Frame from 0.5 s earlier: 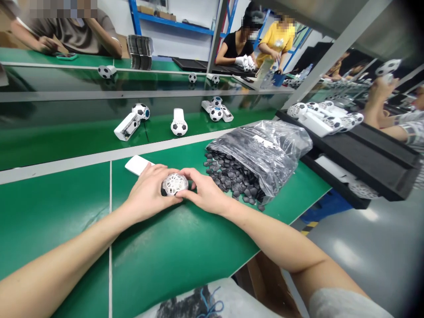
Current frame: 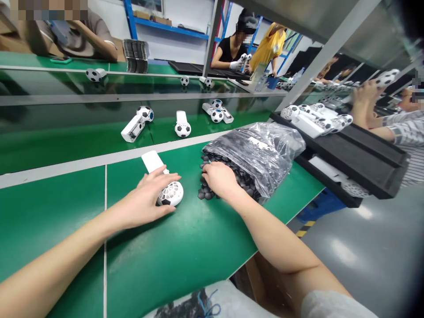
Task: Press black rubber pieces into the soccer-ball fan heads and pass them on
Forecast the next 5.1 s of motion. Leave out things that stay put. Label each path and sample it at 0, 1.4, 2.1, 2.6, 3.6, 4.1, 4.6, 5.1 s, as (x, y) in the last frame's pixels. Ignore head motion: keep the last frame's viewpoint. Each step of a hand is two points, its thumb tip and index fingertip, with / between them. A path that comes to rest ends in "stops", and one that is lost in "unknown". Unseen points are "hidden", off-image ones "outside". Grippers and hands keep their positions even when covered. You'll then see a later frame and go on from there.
white soccer-ball handheld fan: (166, 183) (176, 187) (162, 190) (161, 191) (110, 130) (113, 117) stops
white soccer-ball handheld fan: hidden hidden hidden hidden outside outside outside (121, 195)
black rubber pentagon piece: hidden hidden (174, 220) (174, 220) (172, 223) (170, 224) (173, 203) (181, 189)
black rubber pentagon piece: hidden hidden (187, 183) (176, 196) hidden hidden hidden hidden
left hand: (179, 208)/(181, 180) (180, 206)/(184, 187) (164, 206)/(176, 185) (169, 206)/(175, 185) (143, 152)/(139, 140) (31, 120)/(21, 119) (2, 165)/(2, 160) (156, 201)/(149, 178)
right hand: (205, 173)/(204, 174) (185, 179)/(191, 178) (187, 181)/(186, 182) (178, 195)/(177, 197) (169, 249)/(159, 239) (171, 229)/(167, 228) (172, 207)/(165, 205) (181, 189)/(176, 191)

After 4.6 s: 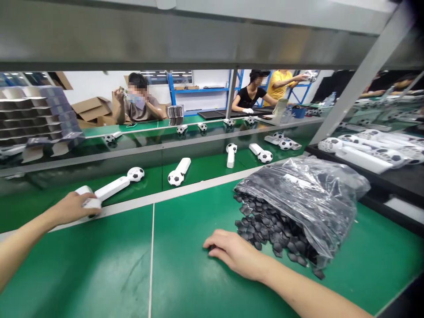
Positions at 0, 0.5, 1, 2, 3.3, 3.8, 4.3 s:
white soccer-ball handheld fan: (89, 201) (171, 236) (196, 243) (197, 245) (197, 232) (195, 227) (197, 230)
black rubber pentagon piece: (210, 248) (218, 233) (226, 216) (209, 243) hidden hidden hidden
black rubber pentagon piece: hidden hidden hidden hidden hidden (232, 217) (219, 235)
left hand: (99, 203)/(99, 199) (195, 244)/(188, 219) (211, 239)/(205, 210) (215, 248)/(212, 216) (192, 235)/(212, 218) (206, 245)/(207, 212) (215, 253)/(211, 219)
right hand: (210, 253)/(203, 250) (218, 233)/(213, 235) (229, 219)/(223, 217) (211, 245)/(212, 245) (243, 217)/(241, 209) (234, 219)/(230, 218) (222, 233)/(216, 235)

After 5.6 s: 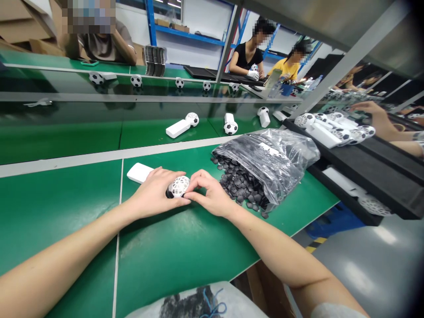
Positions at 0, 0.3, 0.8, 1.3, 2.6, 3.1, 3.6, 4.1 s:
white soccer-ball handheld fan: (168, 183) (169, 182) (172, 179) (178, 179) (173, 169) (182, 178) (185, 184) (187, 182)
black rubber pentagon piece: hidden hidden (211, 180) (196, 185) hidden hidden hidden hidden
black rubber pentagon piece: hidden hidden hidden hidden hidden (210, 192) (184, 195) hidden
left hand: (189, 202)/(186, 177) (188, 198)/(187, 178) (182, 203)/(189, 176) (186, 203)/(189, 179) (177, 188)/(176, 169) (180, 198)/(186, 178) (177, 202)/(186, 181) (177, 199)/(185, 184)
right hand: (185, 195)/(189, 195) (184, 194)/(186, 178) (210, 182)/(210, 180) (198, 182)/(195, 182) (213, 190)/(212, 185) (211, 192)/(212, 194) (186, 195)/(184, 198) (185, 193)/(185, 196)

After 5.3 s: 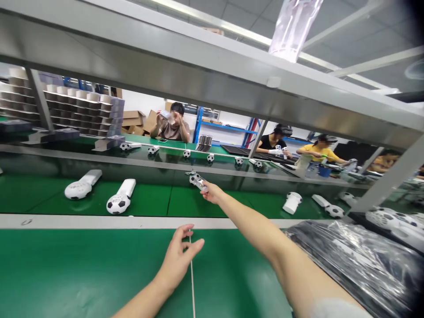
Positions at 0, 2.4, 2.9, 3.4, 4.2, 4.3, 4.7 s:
white soccer-ball handheld fan: (199, 184) (182, 171) (195, 167) (207, 162) (213, 190) (214, 191) (237, 191)
left hand: (201, 239)/(194, 227) (219, 261)/(215, 239) (218, 263)/(214, 241) (216, 263)/(213, 239) (213, 256)/(211, 237) (212, 255)/(210, 237) (207, 246)/(205, 232)
right hand: (202, 182)/(201, 186) (187, 166)/(186, 169) unknown

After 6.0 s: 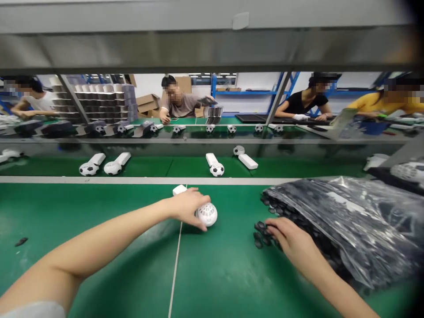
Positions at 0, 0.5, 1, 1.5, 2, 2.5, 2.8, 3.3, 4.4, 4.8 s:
white soccer-ball handheld fan: (199, 208) (219, 221) (218, 221) (219, 225) (221, 218) (220, 215) (221, 215) (222, 214) (222, 208) (227, 209)
black rubber pentagon piece: (268, 227) (232, 232) (229, 229) (228, 233) (224, 229) (223, 226) (223, 227) (223, 227) hidden hidden
black rubber pentagon piece: hidden hidden hidden hidden (257, 222) (246, 223) hidden hidden hidden hidden
left hand: (206, 231)/(210, 208) (230, 237)/(234, 207) (234, 238)/(234, 212) (224, 232)/(233, 211) (217, 221)/(239, 212) (218, 220)/(237, 209) (240, 242)/(235, 208) (239, 235)/(235, 213) (234, 230)/(234, 209) (226, 230)/(238, 217)
right hand: (270, 226)/(264, 226) (234, 231)/(235, 232) (228, 233)/(236, 223) (264, 223)/(263, 220) (256, 220)/(257, 218) (251, 226)/(247, 225) (241, 233)/(234, 235) (236, 231)/(238, 214) (257, 225)/(255, 225) (266, 224)/(261, 225)

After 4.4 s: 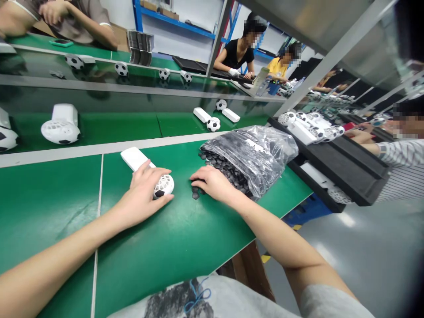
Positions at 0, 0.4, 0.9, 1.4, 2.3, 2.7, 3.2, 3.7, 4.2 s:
white soccer-ball handheld fan: (154, 177) (159, 177) (158, 177) (160, 176) (163, 180) (164, 178) (165, 179) (160, 182) (27, 120)
black rubber pentagon piece: hidden hidden hidden hidden (180, 193) (172, 187) (162, 191) hidden hidden
left hand: (170, 194)/(170, 173) (161, 198)/(174, 180) (168, 200)/(174, 181) (168, 196)/(173, 184) (150, 201)/(171, 180) (160, 202)/(168, 179) (164, 196)/(166, 180) (150, 195)/(157, 180) (66, 133)/(68, 144)
right hand: (194, 181)/(192, 181) (202, 178)/(198, 179) (171, 192)/(171, 192) (173, 186)/(178, 185) (181, 194)/(177, 191) (173, 188)/(171, 190) (162, 193)/(163, 191) (170, 189)/(174, 184) (195, 202)/(194, 190)

